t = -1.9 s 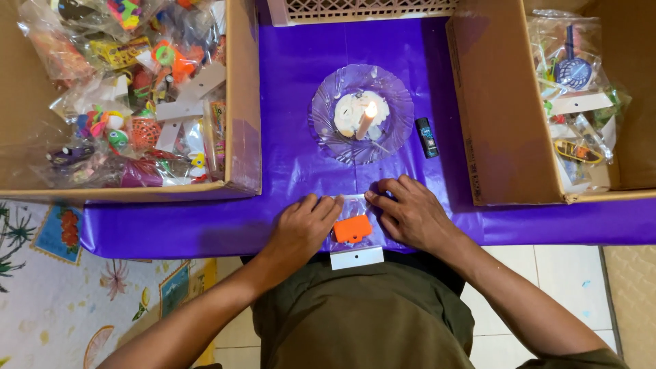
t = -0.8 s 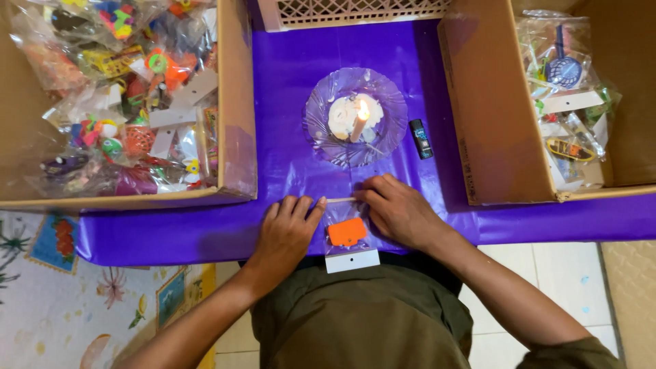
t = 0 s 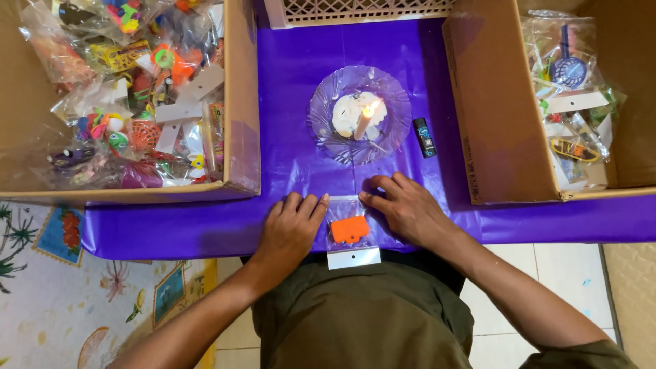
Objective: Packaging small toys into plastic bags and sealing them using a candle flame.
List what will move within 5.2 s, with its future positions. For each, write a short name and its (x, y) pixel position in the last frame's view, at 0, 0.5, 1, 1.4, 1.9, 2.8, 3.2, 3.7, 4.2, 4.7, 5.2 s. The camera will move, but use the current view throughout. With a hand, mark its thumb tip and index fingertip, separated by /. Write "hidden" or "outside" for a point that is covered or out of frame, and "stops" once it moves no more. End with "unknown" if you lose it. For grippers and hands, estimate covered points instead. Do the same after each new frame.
clear plastic bag with orange toy camera: (350, 231) (350, 230) (340, 226) (351, 211) (360, 206) (352, 194) (345, 188) (346, 179) (339, 167) (333, 156) (338, 153)
left hand: (316, 211)/(323, 203) (315, 215)/(327, 201) (335, 201)/(334, 180) (350, 186)/(350, 183) (357, 185)/(352, 165) (342, 166)/(341, 172) (334, 158)/(330, 153) (329, 148)/(331, 151) (319, 133)/(321, 141) (313, 119)/(315, 130) (319, 115)/(320, 126)
right hand: (376, 200)/(360, 199) (365, 197)/(367, 194) (364, 202)/(368, 196) (368, 200)/(370, 184) (375, 182)/(377, 188) (375, 167)/(376, 169) (369, 161)/(373, 164) (370, 148)/(372, 150) (366, 132)/(368, 142) (359, 122)/(362, 129) (367, 120)/(366, 126)

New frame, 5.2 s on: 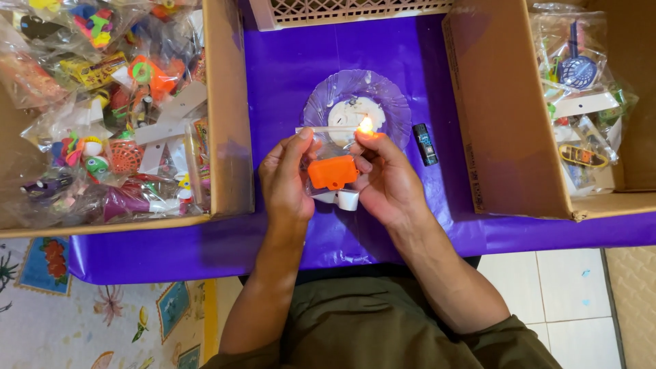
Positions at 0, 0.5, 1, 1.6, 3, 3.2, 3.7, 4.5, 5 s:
clear plastic bag with orange toy camera: (332, 171) (347, 168) (346, 168) (351, 167) (365, 179) (364, 179) (354, 180) (329, 176) (336, 171)
left hand: (310, 132)/(312, 142) (326, 129)/(327, 140) (323, 130)/(326, 140) (329, 128)/(331, 139) (336, 142)/(339, 143) (336, 142)/(337, 143) (325, 145)/(323, 143) (296, 138)/(297, 142) (305, 132)/(306, 141)
right hand: (362, 135)/(361, 141) (376, 133)/(374, 140) (374, 133)/(371, 142) (379, 133)/(376, 144) (392, 144)/(392, 149) (392, 146)/(393, 146) (386, 146)/(382, 146) (356, 137)/(354, 142) (362, 134)/(361, 141)

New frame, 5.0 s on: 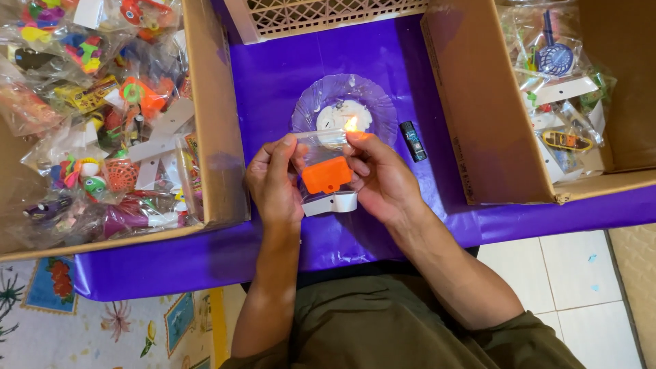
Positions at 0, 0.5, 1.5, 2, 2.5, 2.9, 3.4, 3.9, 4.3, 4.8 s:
clear plastic bag with orange toy camera: (327, 174) (344, 170) (386, 173) (392, 177) (389, 177) (384, 176) (371, 173) (350, 170) (335, 171) (339, 170)
left hand: (294, 139)/(296, 147) (312, 136)/(315, 143) (362, 134)/(356, 141) (369, 140)/(367, 142) (367, 139)/(367, 144) (360, 137)/(360, 144) (343, 135)/(345, 137) (322, 133)/(323, 135) (304, 135)/(305, 137) (308, 134)/(309, 136)
right hand: (348, 137)/(349, 144) (369, 131)/(369, 148) (415, 136)/(409, 144) (424, 145)/(416, 152) (424, 145)/(415, 151) (420, 142)/(413, 151) (403, 139)/(397, 149) (380, 134)/(377, 143) (363, 132)/(361, 143) (365, 130)/(361, 144)

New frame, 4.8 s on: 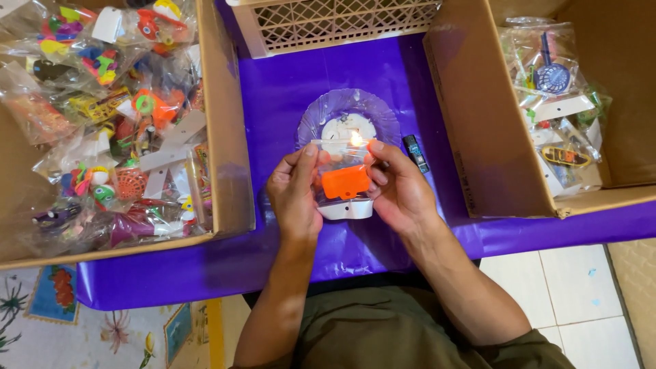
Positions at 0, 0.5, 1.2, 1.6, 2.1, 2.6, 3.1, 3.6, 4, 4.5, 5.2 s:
clear plastic bag with orange toy camera: (345, 180) (368, 183) (384, 188) (374, 183) (349, 180) (325, 190) (328, 186) (326, 184) (342, 180) (362, 178) (393, 190)
left hand: (316, 144)/(316, 147) (340, 145)/(339, 147) (362, 150)/(358, 155) (351, 145)/(348, 146) (320, 144)/(318, 146) (293, 156)/(292, 158) (296, 154)/(295, 154) (293, 154)/(291, 153) (309, 149)/(306, 150) (333, 147)/(330, 147) (373, 163)/(367, 162)
right hand: (371, 142)/(367, 156) (397, 148)/(390, 157) (418, 156)/(407, 167) (407, 149)/(397, 158) (378, 143)/(372, 154) (353, 157)/(350, 163) (360, 152)/(357, 156) (356, 152)/(354, 156) (371, 149)/(367, 148) (395, 146)/(390, 147) (442, 175)/(430, 167)

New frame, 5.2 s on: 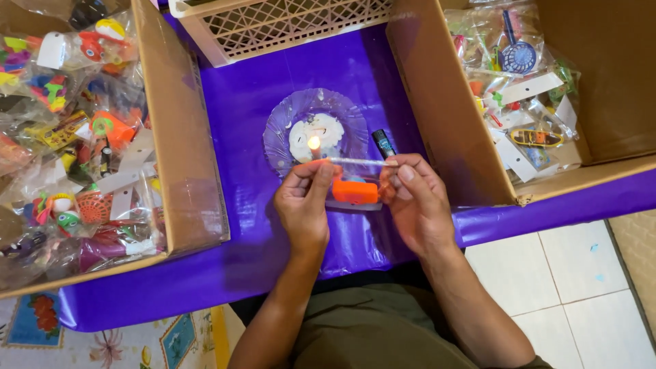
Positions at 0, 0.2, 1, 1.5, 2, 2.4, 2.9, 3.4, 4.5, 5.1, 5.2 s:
clear plastic bag with orange toy camera: (355, 190) (355, 200) (336, 215) (338, 226) (335, 232) (344, 271) (340, 255) (335, 244) (294, 207) (287, 199) (288, 198)
left hand: (331, 165)/(327, 164) (335, 184)/(331, 182) (329, 204)/(323, 196) (340, 218)/(334, 207) (329, 220)/(323, 214) (314, 254)/(334, 223) (325, 237)/(329, 236) (322, 229)/(316, 206) (257, 176)/(260, 175) (249, 167)/(254, 169) (251, 166)/(255, 168)
right hand: (401, 171)/(391, 162) (384, 185)/(381, 181) (357, 199)/(359, 196) (341, 222)/(347, 205) (344, 223)/(346, 219) (352, 208)/(349, 222) (369, 192)/(331, 196) (348, 204)/(349, 203) (310, 168)/(312, 169) (302, 161)/(304, 164) (303, 158)/(305, 162)

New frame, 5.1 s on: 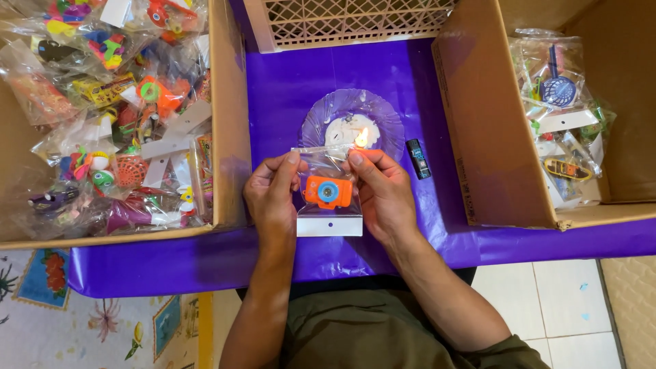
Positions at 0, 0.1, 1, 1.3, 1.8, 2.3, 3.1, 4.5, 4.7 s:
clear plastic bag with orange toy camera: (328, 192) (329, 191) (348, 187) (358, 185) (373, 184) (387, 186) (386, 190) (339, 210) (348, 223)
left hand: (296, 154)/(297, 157) (298, 154)/(299, 157) (317, 150)/(317, 152) (328, 148)/(327, 151) (345, 146)/(345, 150) (362, 146)/(361, 150) (365, 147)/(365, 156) (308, 178)/(311, 178) (327, 194)/(325, 192)
right hand: (353, 156)/(352, 159) (354, 153)/(353, 158) (375, 150)/(371, 152) (386, 149)/(383, 151) (403, 150)/(397, 152) (418, 154)/(415, 156) (421, 162)/(416, 162) (372, 179)/(368, 174) (368, 190)/(372, 190)

